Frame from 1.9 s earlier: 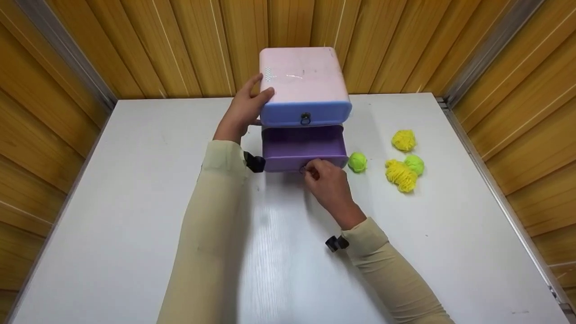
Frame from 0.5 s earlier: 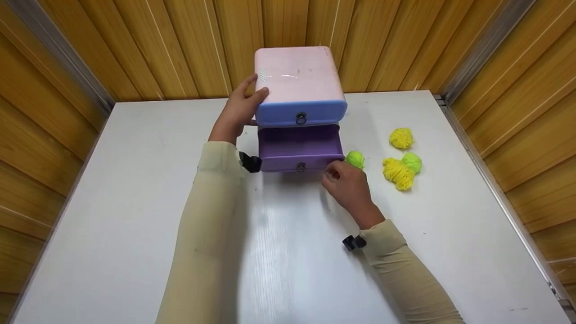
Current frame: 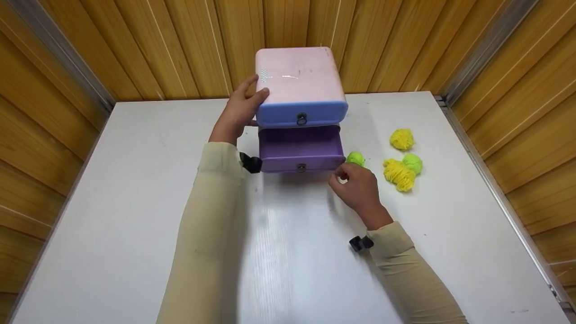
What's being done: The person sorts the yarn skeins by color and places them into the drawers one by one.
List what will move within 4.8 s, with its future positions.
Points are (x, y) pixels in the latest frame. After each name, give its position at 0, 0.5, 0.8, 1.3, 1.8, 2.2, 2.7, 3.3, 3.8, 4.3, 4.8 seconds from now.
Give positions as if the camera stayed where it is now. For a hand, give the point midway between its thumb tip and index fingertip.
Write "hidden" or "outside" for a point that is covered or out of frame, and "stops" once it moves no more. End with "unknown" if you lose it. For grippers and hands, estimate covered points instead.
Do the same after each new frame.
right hand: (341, 179) (352, 173) (356, 169) (356, 164) (355, 159) (354, 158) (354, 158) (353, 161) (353, 160) (355, 158) (355, 150)

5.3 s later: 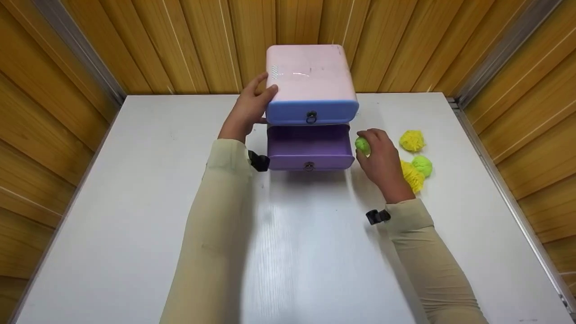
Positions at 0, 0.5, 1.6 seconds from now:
lime green yarn ball: (363, 145) (360, 141) (351, 138)
right hand: (363, 144) (359, 140) (351, 138)

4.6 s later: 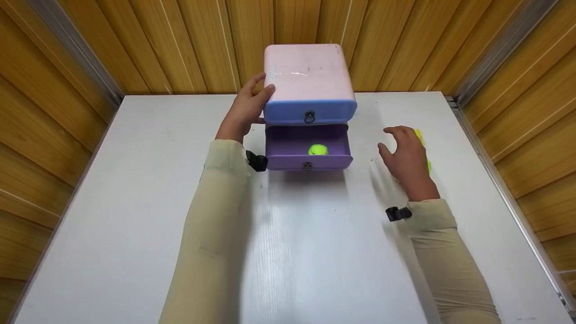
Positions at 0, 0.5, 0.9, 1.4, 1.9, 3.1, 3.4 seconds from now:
right hand: (387, 140) (397, 144) (404, 146) (413, 147) (421, 151) (421, 161) (422, 160)

